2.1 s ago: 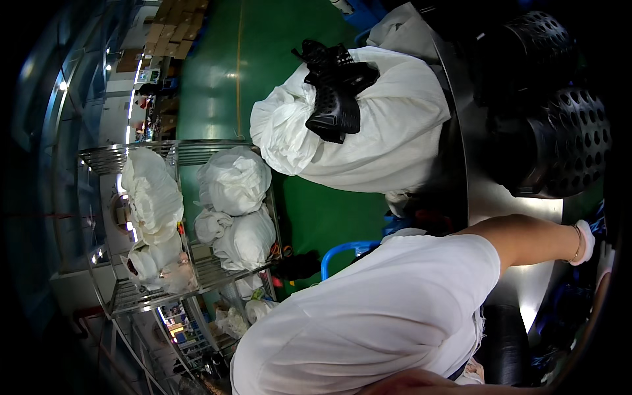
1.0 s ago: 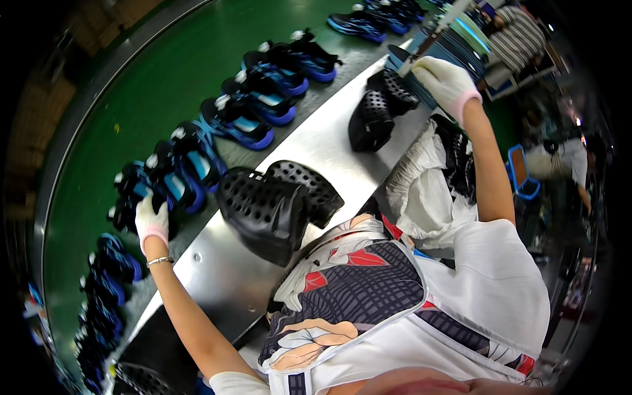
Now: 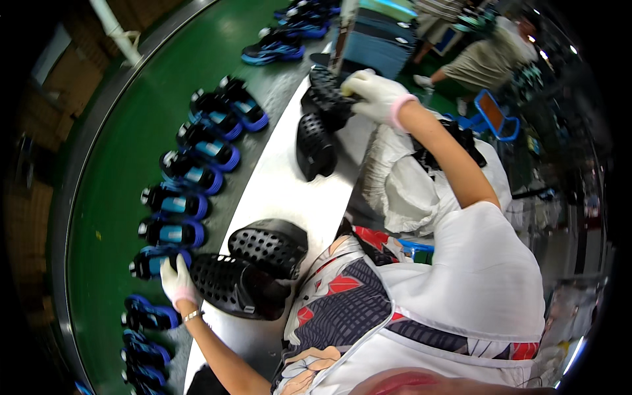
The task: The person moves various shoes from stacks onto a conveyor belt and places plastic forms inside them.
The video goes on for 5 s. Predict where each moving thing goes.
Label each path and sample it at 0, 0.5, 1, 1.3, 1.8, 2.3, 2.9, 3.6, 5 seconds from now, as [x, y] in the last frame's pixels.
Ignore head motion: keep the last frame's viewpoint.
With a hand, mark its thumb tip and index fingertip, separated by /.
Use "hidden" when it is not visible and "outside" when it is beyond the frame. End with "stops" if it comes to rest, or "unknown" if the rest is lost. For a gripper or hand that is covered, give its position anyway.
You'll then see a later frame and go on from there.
black and blue sneaker: [158, 265] [161, 280] [161, 280] [161, 280] [161, 280] [161, 280] [161, 280] [152, 297] [141, 314]
black perforated plastic shoe form: [330, 89] [129, 238] [132, 320] [138, 327] [137, 333] [147, 332] [158, 293] [161, 281] hidden
left hand: [179, 256]/[174, 258] [133, 292]/[131, 267] [131, 333]/[128, 299] [135, 333]/[133, 310] [136, 337]/[133, 314] [140, 336]/[136, 314] [185, 301]/[172, 300] [180, 290]/[175, 286] [157, 302]/[143, 300]
right hand: [358, 106]/[348, 92] [180, 245]/[159, 242] [165, 322]/[153, 301] [156, 330]/[160, 302] [162, 333]/[156, 313] [157, 343]/[152, 312] [160, 302]/[164, 276] [156, 290]/[158, 281] [319, 133]/[322, 119]

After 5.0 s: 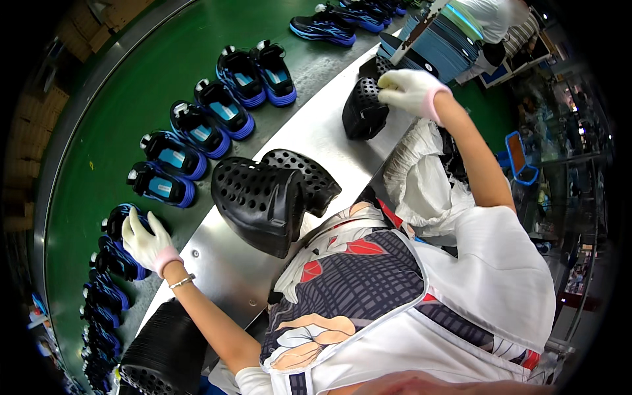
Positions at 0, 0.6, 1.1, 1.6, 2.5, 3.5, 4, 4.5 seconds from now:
black and blue sneaker: [161, 185] [161, 185] [161, 185] [161, 185] [146, 192] [139, 196] [135, 213] [136, 225]
black and blue sneaker: [174, 155] [174, 155] [174, 155] [174, 155] [174, 155] [174, 155] [174, 155] [148, 192]
black perforated plastic shoe form: [366, 102] [372, 97] [144, 212] [154, 239] [152, 191] hidden hidden hidden
left hand: [147, 215]/[133, 209] [173, 208]/[165, 201] [101, 235]/[126, 189] [123, 250]/[133, 233] [178, 198]/[180, 201] [145, 198]/[152, 210] [154, 216]/[141, 216] [165, 197]/[155, 203]
right hand: [383, 95]/[385, 87] [388, 115]/[393, 92] [170, 223]/[136, 183] [159, 252]/[173, 220] [151, 194]/[153, 188] [151, 150]/[161, 128] [390, 54]/[392, 52] [411, 96]/[404, 82]

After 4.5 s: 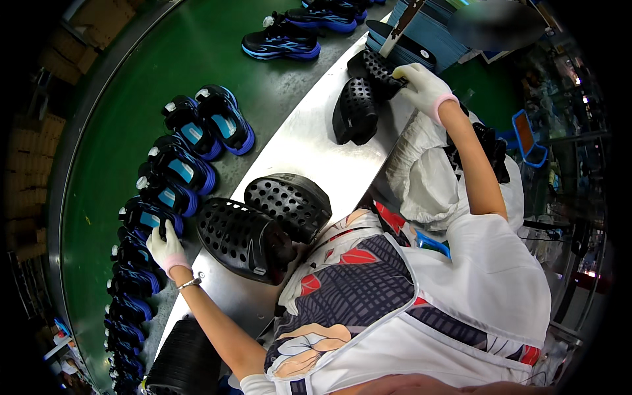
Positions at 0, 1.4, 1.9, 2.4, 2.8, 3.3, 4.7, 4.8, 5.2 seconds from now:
black and blue sneaker: [151, 217] hidden [136, 248] [138, 234] [140, 233] [142, 226] [137, 247] stops
black and blue sneaker: [167, 193] [167, 193] [167, 193] [167, 193] [167, 193] [167, 193] [157, 214] [158, 214] [149, 213]
black perforated plastic shoe form: [380, 71] [133, 269] [146, 231] [142, 233] [151, 231] hidden hidden hidden hidden
black perforated plastic shoe form: [357, 106] hidden hidden hidden hidden hidden [357, 105] [359, 104] [228, 127]
left hand: [167, 221]/[159, 227] [133, 282]/[125, 254] [172, 247]/[154, 241] [168, 237]/[163, 233] [172, 230]/[170, 230] [171, 228]/[171, 231] [178, 227]/[161, 220] [179, 227]/[159, 221] [131, 236]/[136, 212]
right hand: [407, 90]/[399, 75] [155, 277]/[157, 248] [144, 238]/[159, 207] [137, 237]/[143, 209] [146, 239]/[146, 229] [143, 234]/[145, 226] [371, 120]/[376, 93] [377, 118]/[382, 91] [262, 135]/[214, 87]

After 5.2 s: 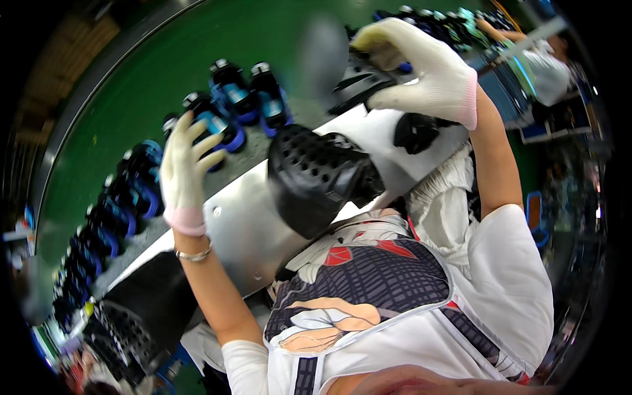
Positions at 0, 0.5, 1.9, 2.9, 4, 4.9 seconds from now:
black and blue sneaker: [188, 138] [188, 138] [176, 138] [155, 155] [135, 188] [135, 188]
black and blue sneaker: [214, 121] [214, 121] [214, 121] [214, 121] [174, 150] [193, 137]
black perforated plastic shoe form: [351, 77] [168, 190] hidden hidden hidden hidden
black perforated plastic shoe form: hidden hidden hidden hidden [447, 105] [445, 75]
left hand: [179, 130]/[189, 115] [131, 196]/[144, 172] [217, 149]/[213, 144] [192, 161]/[190, 165] [191, 162]/[180, 162] [178, 155]/[171, 146]
right hand: [380, 96]/[361, 41] [183, 201]/[195, 164] [177, 136]/[180, 124] [158, 152]/[156, 141] [470, 120]/[471, 118] [464, 102]/[464, 83]

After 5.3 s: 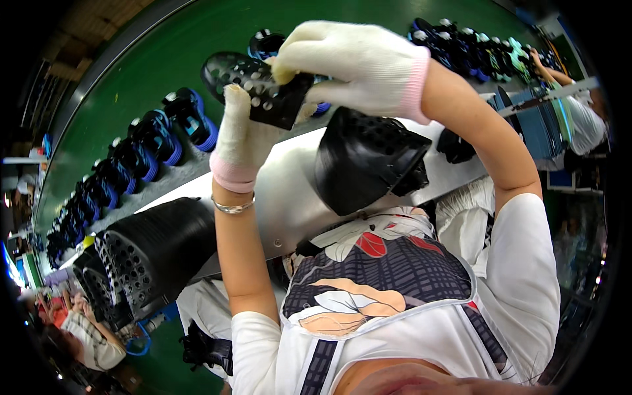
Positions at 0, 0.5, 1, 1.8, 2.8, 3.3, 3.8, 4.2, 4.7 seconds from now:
black and blue sneaker: [257, 89] [257, 89] [257, 89] [248, 91] [222, 98] [202, 115] stops
black and blue sneaker: [267, 57] [267, 57] [267, 57] [267, 57] [267, 57] [278, 74] [273, 88] [263, 86] [261, 86]
black perforated plastic shoe form: [257, 87] [231, 109] [267, 95] [255, 92] hidden hidden hidden hidden hidden
black perforated plastic shoe form: [480, 131] [480, 131] [480, 131] [480, 131] [480, 131] [480, 131] [480, 131] [473, 134] [496, 106]
left hand: [228, 85]/[281, 65] [222, 112]/[244, 92] [273, 106]/[278, 103] [293, 114]/[286, 106] [248, 106]/[233, 97] [313, 99]/[304, 94] [303, 105]/[291, 104] [295, 104]/[282, 88] [287, 85]/[278, 77]
right hand: [311, 91]/[290, 72] [259, 125]/[283, 101] [281, 99]/[302, 91] [259, 96]/[272, 88] [308, 111]/[311, 97] [343, 95]/[341, 86] [492, 110]/[491, 109] [472, 151]/[483, 137] [489, 131]/[498, 113]

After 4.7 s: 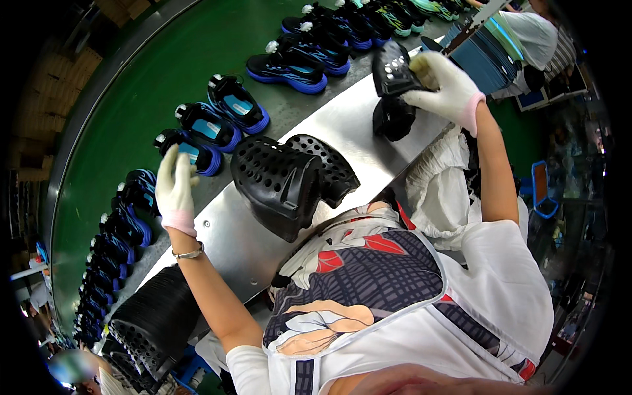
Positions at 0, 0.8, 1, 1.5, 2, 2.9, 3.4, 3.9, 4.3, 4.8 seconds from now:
black and blue sneaker: [188, 152] [188, 152] [188, 152] [178, 153] [180, 154] [172, 163] [158, 169] [152, 182] stops
black and blue sneaker: [208, 126] [208, 126] [208, 126] [208, 126] hidden hidden hidden [184, 147] [196, 143] [194, 144]
black perforated plastic shoe form: [394, 71] [148, 196] [173, 171] [169, 156] [181, 159] hidden hidden hidden hidden hidden
left hand: [183, 157]/[178, 149] [114, 204]/[126, 186] [164, 179]/[173, 171] [205, 176]/[194, 168] [216, 162]/[210, 165] [212, 166]/[210, 162] [202, 167]/[198, 171] [197, 166]/[182, 157] [216, 152]/[207, 151] [214, 159]/[197, 148]
right hand: [406, 99]/[411, 71] [153, 209]/[169, 175] [179, 176]/[184, 151] [175, 156]/[184, 134] [183, 157]/[188, 150] [182, 156]/[178, 149] [166, 171]/[175, 156] [422, 59]/[426, 63] [443, 100]/[441, 89] [447, 100]/[440, 88]

